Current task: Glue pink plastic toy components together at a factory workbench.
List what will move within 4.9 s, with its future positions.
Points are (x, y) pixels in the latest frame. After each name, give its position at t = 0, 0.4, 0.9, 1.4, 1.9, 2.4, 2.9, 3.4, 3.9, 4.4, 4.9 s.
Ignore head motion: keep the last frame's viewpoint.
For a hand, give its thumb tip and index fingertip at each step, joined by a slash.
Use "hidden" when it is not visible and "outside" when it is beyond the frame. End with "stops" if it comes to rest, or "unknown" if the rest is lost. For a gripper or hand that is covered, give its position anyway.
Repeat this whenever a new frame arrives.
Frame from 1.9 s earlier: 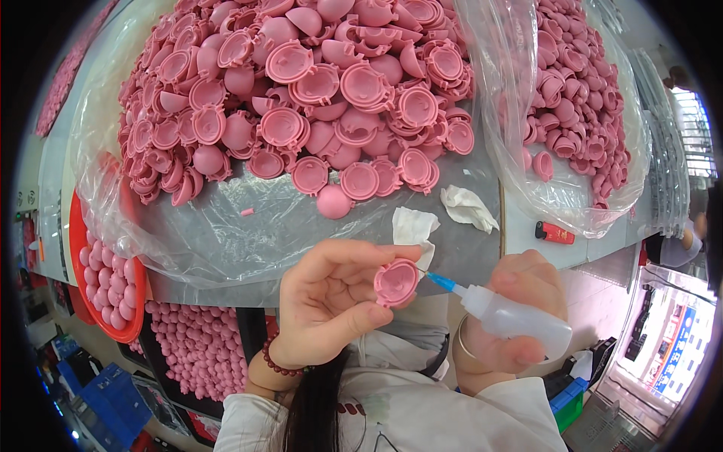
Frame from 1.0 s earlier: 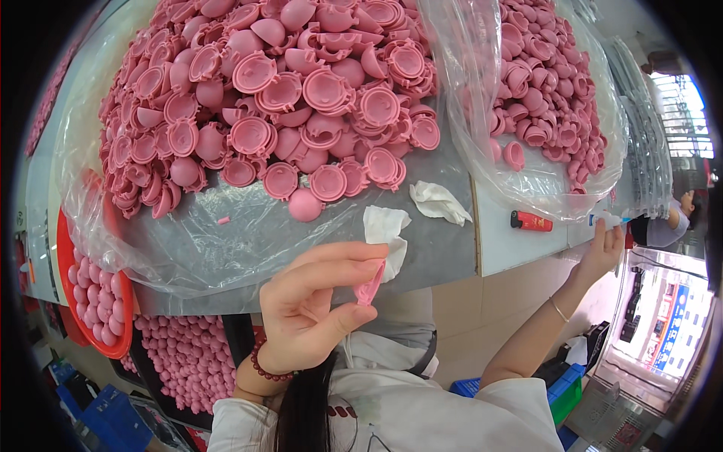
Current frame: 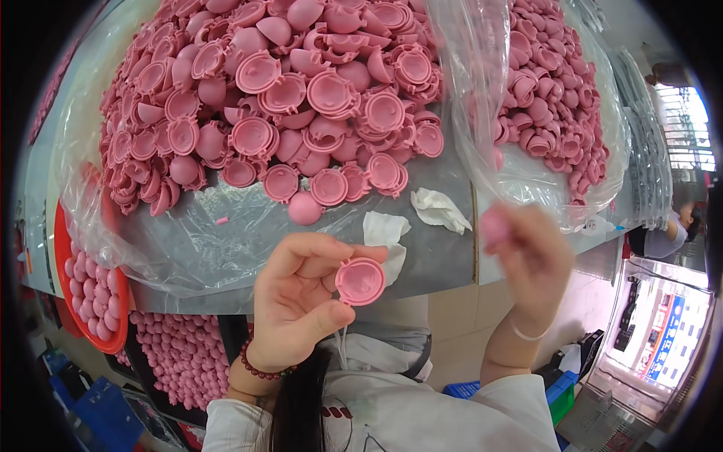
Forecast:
clear glue bottle with blue needle tip: (596, 227) (596, 227) (596, 227) (596, 227) (596, 227) (596, 227) (602, 250) (473, 255) (472, 255) (444, 278) (460, 274)
pink rimmed half-shell: (360, 281) (355, 284) (365, 287) (376, 291) (373, 283) (379, 300) (360, 293) (328, 283) (336, 309) (91, 282) hidden
small pink dome cap: (496, 227) (435, 246) (432, 250) (392, 296) (379, 296) (384, 310) (368, 308) hidden hidden hidden hidden
left hand: (356, 314)/(337, 243) (334, 309)/(340, 238) (365, 323)/(351, 245) (380, 323)/(374, 264) (392, 333)/(379, 262) (392, 341)/(384, 286) (376, 346)/(377, 275) (331, 338)/(328, 248) (348, 364)/(331, 277) (94, 281)/(76, 266) (89, 258)/(70, 236)
right hand: (498, 236)/(499, 202) (445, 268)/(451, 240) (444, 271)/(442, 236) (389, 312)/(398, 272) (427, 307)/(439, 289) (611, 237)/(622, 244) (608, 223)/(613, 221) (481, 278)/(449, 226) (481, 270)/(444, 230) (486, 273)/(454, 232) (487, 275)/(453, 233)

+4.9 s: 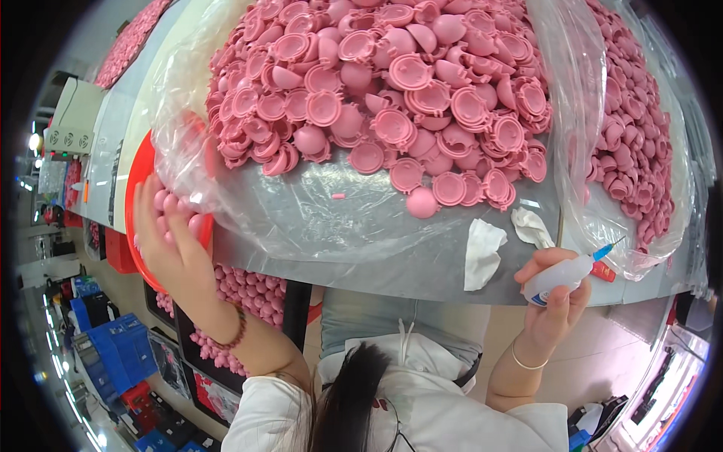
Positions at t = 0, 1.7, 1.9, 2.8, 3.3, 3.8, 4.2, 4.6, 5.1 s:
clear glue bottle with blue needle tip: (559, 278) (589, 283) (587, 303) (556, 328) (560, 322) (551, 348) (637, 295) (652, 278) (649, 279)
pink rimmed half-shell: (423, 202) (466, 272) (466, 272) (471, 279) (471, 280) (467, 275) (456, 270) (449, 271) (446, 269)
left hand: (180, 197)/(160, 172) (463, 299)/(463, 241) (456, 301)/(467, 240) (461, 309)/(463, 245) (461, 310)/(463, 248) (459, 302)/(451, 242) (440, 289)/(449, 230) (427, 289)/(441, 233) (429, 288)/(438, 230)
right hand: (565, 293)/(541, 252) (609, 316)/(588, 259) (599, 366)/(581, 278) (509, 388)/(539, 289) (532, 391)/(545, 280) (536, 418)/(536, 306) (641, 324)/(656, 288) (648, 279)/(660, 283) (603, 220)/(607, 201)

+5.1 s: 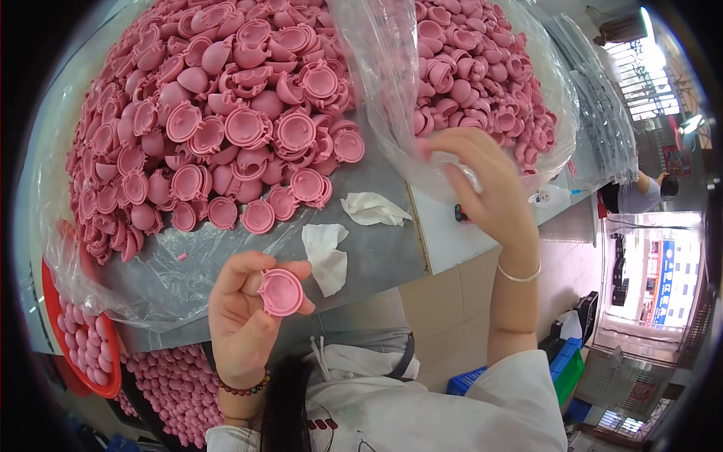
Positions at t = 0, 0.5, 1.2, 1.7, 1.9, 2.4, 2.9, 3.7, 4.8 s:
clear glue bottle with blue needle tip: (549, 197) (549, 197) (549, 197) (549, 197) (549, 197) (507, 212) (430, 239) (407, 250) (406, 247)
pink rimmed half-shell: (280, 292) (291, 287) (319, 290) (311, 292) (319, 299) (330, 296) (263, 325) (159, 345) hidden
small pink dome cap: (421, 149) (435, 170) (315, 290) (300, 302) (301, 313) (264, 361) (193, 411) hidden hidden
left hand: (267, 316)/(266, 255) (284, 316)/(268, 248) (327, 320)/(313, 265) (332, 324)/(313, 270) (338, 332)/(321, 286) (348, 324)/(333, 279) (269, 372)/(278, 291) (160, 353)/(133, 326) (150, 280)/(138, 282)
right hand: (459, 165)/(455, 144) (448, 191)/(453, 162) (347, 299)/(331, 285) (470, 255)/(478, 239) (568, 210)/(581, 207) (558, 181)/(555, 191) (435, 259)/(401, 205) (420, 259)/(381, 218) (415, 260)/(381, 217)

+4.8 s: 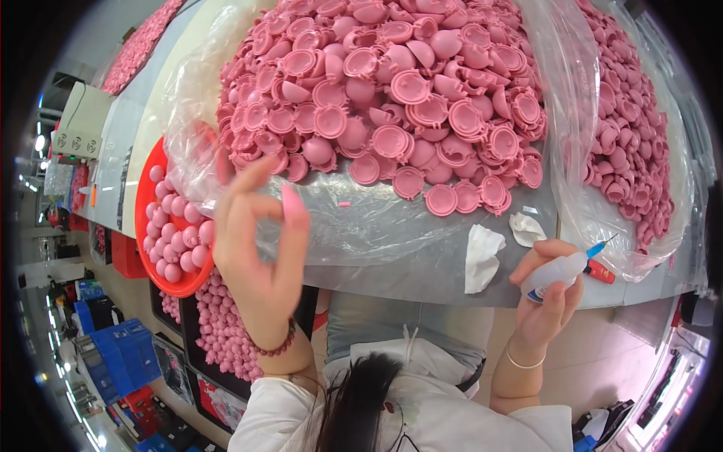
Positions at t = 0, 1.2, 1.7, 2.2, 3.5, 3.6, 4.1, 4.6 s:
clear glue bottle with blue needle tip: (556, 275) (554, 333) (535, 332) (548, 328) (658, 281) stops
pink rimmed half-shell: (293, 207) (459, 285) (459, 287) (459, 290) (434, 279) (435, 280) (434, 283) (440, 284)
small pink dome cap: hidden hidden hidden hidden hidden hidden (632, 211) (531, 278)
left hand: (312, 210)/(297, 207) (446, 308)/(457, 252) (450, 313)/(451, 257) (453, 316)/(451, 262) (428, 297)/(432, 242) (424, 297)/(429, 243) (421, 304)/(428, 246) (425, 306)/(432, 251)
right hand: (564, 287)/(541, 243) (532, 399)/(551, 300) (520, 404)/(517, 300) (506, 376)/(524, 291) (654, 282)/(667, 283) (650, 276)/(663, 277) (632, 219)/(638, 208) (534, 296)/(533, 277)

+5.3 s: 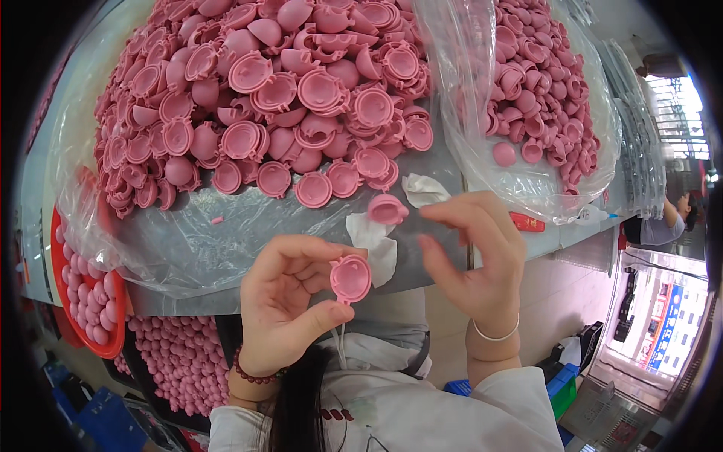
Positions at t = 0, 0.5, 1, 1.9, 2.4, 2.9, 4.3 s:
clear glue bottle with blue needle tip: (587, 215) (587, 215) (587, 215) (587, 215) (587, 215) (593, 216) (502, 243)
pink rimmed half-shell: (350, 278) (357, 280) (350, 281) (351, 279) (345, 294) (325, 304) hidden
small pink dome cap: (386, 209) (414, 251) (437, 246) (362, 287) (349, 306) (331, 318) hidden
left hand: (352, 311)/(331, 247) (360, 308)/(341, 250) (351, 313)/(333, 251) (362, 323)/(345, 262) (363, 334)/(350, 274) (329, 343)/(346, 284) (102, 268)/(80, 244)
right hand: (434, 239)/(434, 212) (419, 252)/(422, 238) (457, 252)/(464, 227) (364, 299)/(372, 268) (503, 269)/(531, 247) (591, 210)/(607, 218) (517, 255)/(487, 213)

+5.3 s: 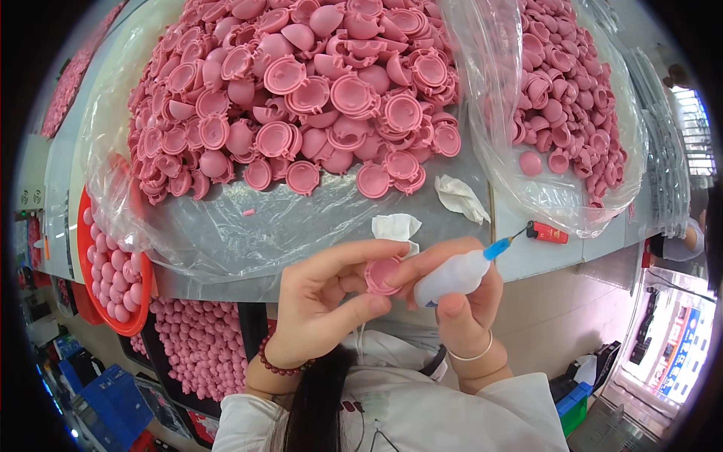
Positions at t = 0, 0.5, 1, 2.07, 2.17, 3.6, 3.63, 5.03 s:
clear glue bottle with blue needle tip: (454, 277) (497, 305) (456, 319) (476, 319) (472, 331) hidden hidden (620, 228)
pink rimmed half-shell: (384, 276) (382, 274) (384, 277) (379, 274) (378, 273) (364, 269) (364, 269) (368, 265)
small pink dome cap: hidden hidden hidden hidden hidden (599, 208) (599, 208) (466, 249)
left hand: (395, 304)/(387, 250) (374, 301)/(374, 243) (375, 304)/(379, 247) (372, 303)/(370, 248) (370, 302)/(368, 247) (356, 295)/(345, 241) (356, 295)/(345, 241) (364, 295)/(353, 238)
right hand: (462, 306)/(429, 255) (495, 385)/(490, 273) (435, 388)/(445, 294) (469, 376)/(469, 285) (460, 391)/(458, 299) (596, 204)/(611, 193) (593, 207)/(610, 195) (472, 273)/(471, 235)

